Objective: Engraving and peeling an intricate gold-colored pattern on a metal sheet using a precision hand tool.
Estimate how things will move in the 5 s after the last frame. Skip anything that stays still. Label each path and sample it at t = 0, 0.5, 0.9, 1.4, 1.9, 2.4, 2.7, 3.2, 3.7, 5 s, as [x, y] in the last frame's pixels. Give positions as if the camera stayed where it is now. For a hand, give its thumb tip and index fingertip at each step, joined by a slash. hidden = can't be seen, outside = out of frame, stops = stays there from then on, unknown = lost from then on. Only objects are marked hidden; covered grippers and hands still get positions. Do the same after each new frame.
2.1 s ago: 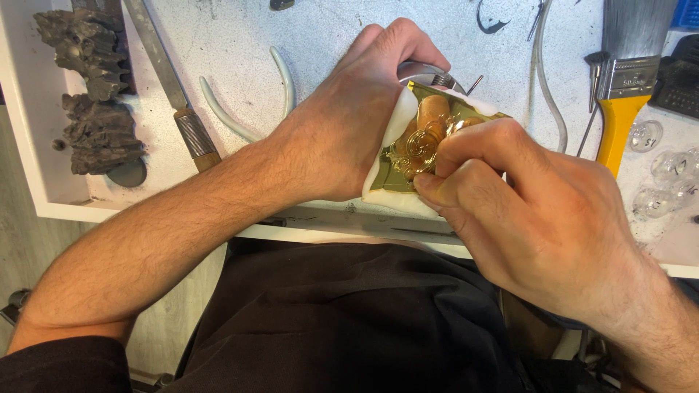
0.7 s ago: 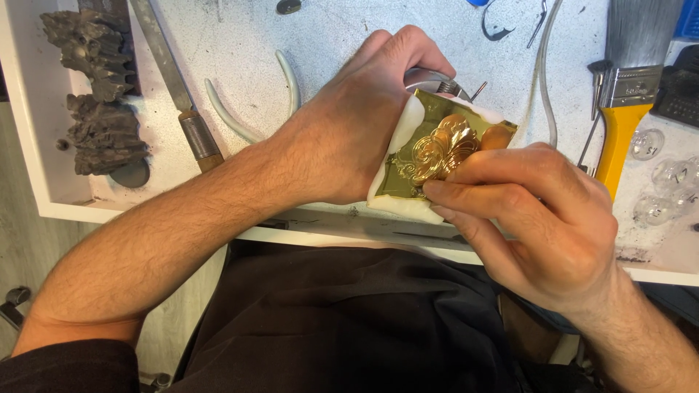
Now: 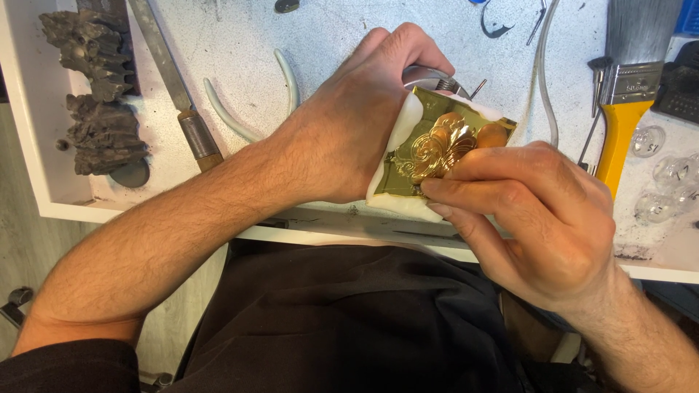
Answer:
pneumatic engraving handpiece: hidden hidden [522, 232] hidden hidden hidden [504, 193] [542, 183] hidden [520, 177]
left hand: [433, 163]/[442, 103] [448, 163]/[436, 130] [427, 95]/[445, 93] [433, 112]/[445, 91] [433, 134]/[443, 96] [439, 111]/[448, 93] [446, 155]/[444, 89] [441, 125]/[446, 92] [419, 90]/[445, 94] [437, 164]/[436, 118]
right hand: [441, 189]/[437, 181] [436, 188]/[436, 180] [460, 217]/[478, 196] [437, 192]/[439, 184] [436, 189]/[435, 184] [437, 193]/[439, 184] [468, 185]/[479, 159] [479, 180]/[454, 174] [468, 182]/[454, 178] [446, 176]/[492, 202]

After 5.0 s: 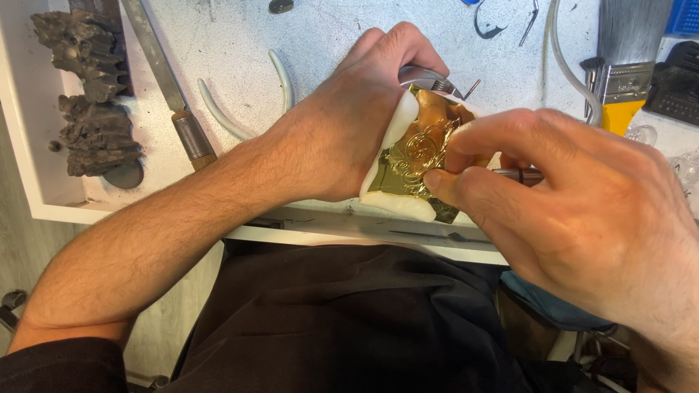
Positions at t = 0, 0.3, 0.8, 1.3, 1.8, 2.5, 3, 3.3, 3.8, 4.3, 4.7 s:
pneumatic engraving handpiece: [511, 175] [508, 174] [513, 177] [510, 180] [509, 181] [510, 187] [512, 193] [513, 192] [512, 199] [513, 205] hidden
left hand: [430, 163]/[429, 117] [425, 144]/[435, 99] [428, 156]/[436, 96] [436, 153]/[441, 87] [437, 140]/[441, 90] [416, 105]/[443, 84] [428, 102]/[443, 73] [424, 101]/[443, 75] [445, 150]/[445, 100] [452, 147]/[452, 100] [453, 150]/[442, 82]
right hand: [438, 175]/[485, 200] [440, 177]/[485, 199] [434, 177]/[487, 207] [440, 175]/[461, 198] [439, 174]/[457, 198] [436, 174]/[461, 198] [444, 182]/[452, 204] [442, 181]/[463, 208] [439, 187]/[460, 214] [439, 197]/[457, 214] [442, 199]/[451, 206]

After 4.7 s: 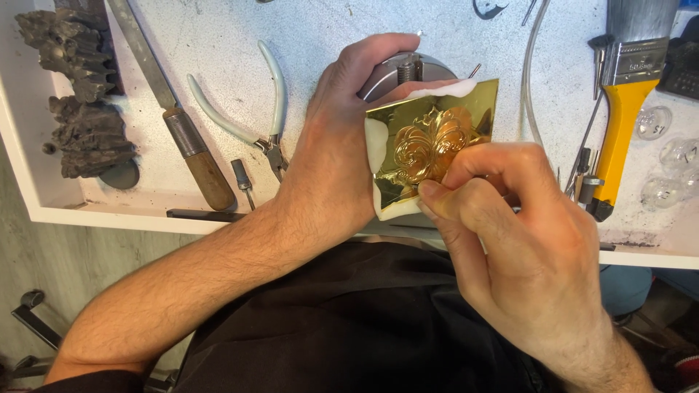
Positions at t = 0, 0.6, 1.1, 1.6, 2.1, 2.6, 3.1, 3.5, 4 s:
left hand: [446, 139]/[433, 67] [444, 141]/[450, 79] [446, 143]/[446, 69] [448, 149]/[440, 71] [445, 152]/[437, 71] [437, 160]/[416, 69] [434, 161]/[418, 71] [429, 170]/[410, 74] [400, 165]/[471, 146]
right hand: [437, 192]/[445, 199] [436, 193]/[443, 205] [438, 193]/[443, 203] [436, 192]/[447, 203] [438, 193]/[447, 208] [439, 197]/[449, 208] [447, 197]/[448, 204] [451, 197]/[453, 210] [445, 198]/[454, 214]

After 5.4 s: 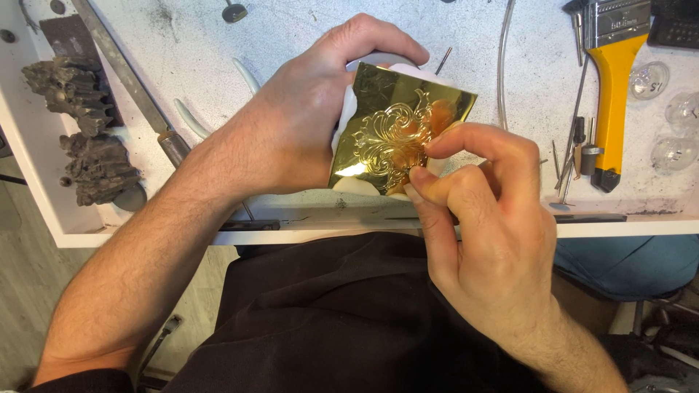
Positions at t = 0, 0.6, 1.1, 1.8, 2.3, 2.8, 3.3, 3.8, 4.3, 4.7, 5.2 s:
pneumatic engraving handpiece: hidden hidden [459, 212] [463, 206] [514, 233] [548, 206] [522, 200] [541, 201] [541, 191] [546, 193] [530, 157]
left hand: [414, 149]/[424, 84] [421, 149]/[415, 54] [422, 142]/[415, 92] [418, 127]/[401, 71] [436, 152]/[373, 44] [357, 173]/[438, 59] [374, 205]/[399, 62] [392, 217]/[411, 52] [383, 152]/[394, 41] [304, 80]/[374, 23] [331, 200]/[363, 36]
right hand: [422, 174]/[434, 198] [425, 174]/[429, 192] [428, 171]/[433, 185] [435, 168]/[441, 183] [501, 196]/[513, 188] [538, 181]/[553, 180] [497, 173]/[519, 168] [513, 171]/[539, 167] [507, 166]/[519, 154] [510, 169]/[523, 157] [521, 162]/[542, 137]

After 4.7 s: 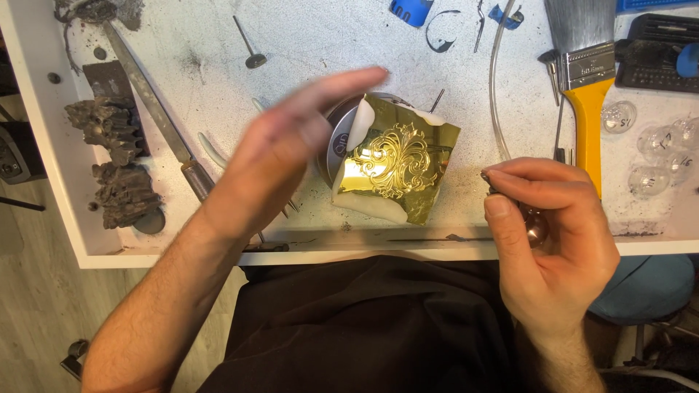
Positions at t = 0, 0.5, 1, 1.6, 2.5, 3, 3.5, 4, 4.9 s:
engraved gold plate mounted on ball vise: [393, 157] [393, 157] [393, 162] [394, 170] [388, 169] [393, 168] [394, 168] [395, 169] [385, 170]
pneumatic engraving handpiece: [526, 217] [512, 186] [520, 222] hidden hidden [559, 150] [540, 166] [516, 178] [476, 179]
left hand: [325, 129]/[377, 79] [340, 223]/[368, 89] [403, 200]/[402, 137] [401, 179]/[402, 131] [408, 196]/[401, 134] [410, 211]/[396, 131] [414, 195]/[413, 118] [415, 198]/[415, 126] [411, 198]/[402, 132]
right hand: [495, 196]/[506, 186] [504, 191]/[520, 169] [480, 196]/[467, 171] [423, 211]/[414, 188] [419, 200]/[410, 185] [520, 137]/[529, 117] [498, 154]/[504, 138] [460, 161]/[459, 151] [414, 193]/[403, 186]

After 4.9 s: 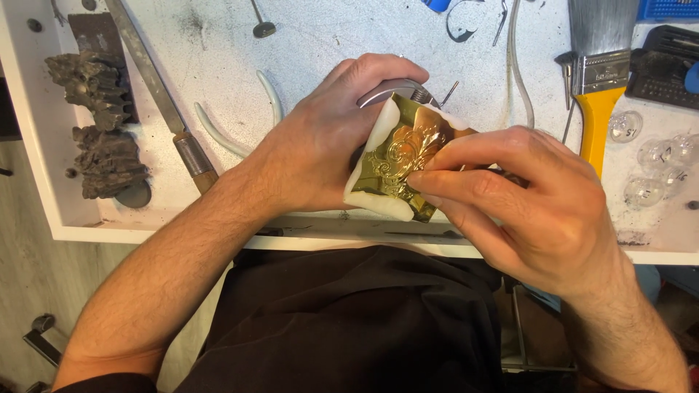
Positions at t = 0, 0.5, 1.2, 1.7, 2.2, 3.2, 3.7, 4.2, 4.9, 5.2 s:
pneumatic engraving handpiece: [502, 174] [486, 167] [485, 166] [493, 181] [487, 181] [488, 181] [488, 182] [486, 182] [481, 183] [480, 184]
left hand: [426, 188]/[424, 118] [428, 193]/[421, 118] [427, 185]/[418, 119] [428, 194]/[428, 118] [423, 195]/[425, 121] [427, 184]/[417, 120] [426, 178]/[416, 123] [431, 183]/[417, 124] [431, 183]/[412, 126] [434, 185]/[416, 121]
right hand: [433, 184]/[423, 175] [433, 179]/[425, 179] [436, 176]/[421, 178] [440, 175]/[431, 185] [423, 183]/[448, 194] [435, 171]/[426, 180] [431, 169]/[430, 183] [430, 170]/[426, 185] [430, 168]/[427, 185] [422, 170]/[434, 192]

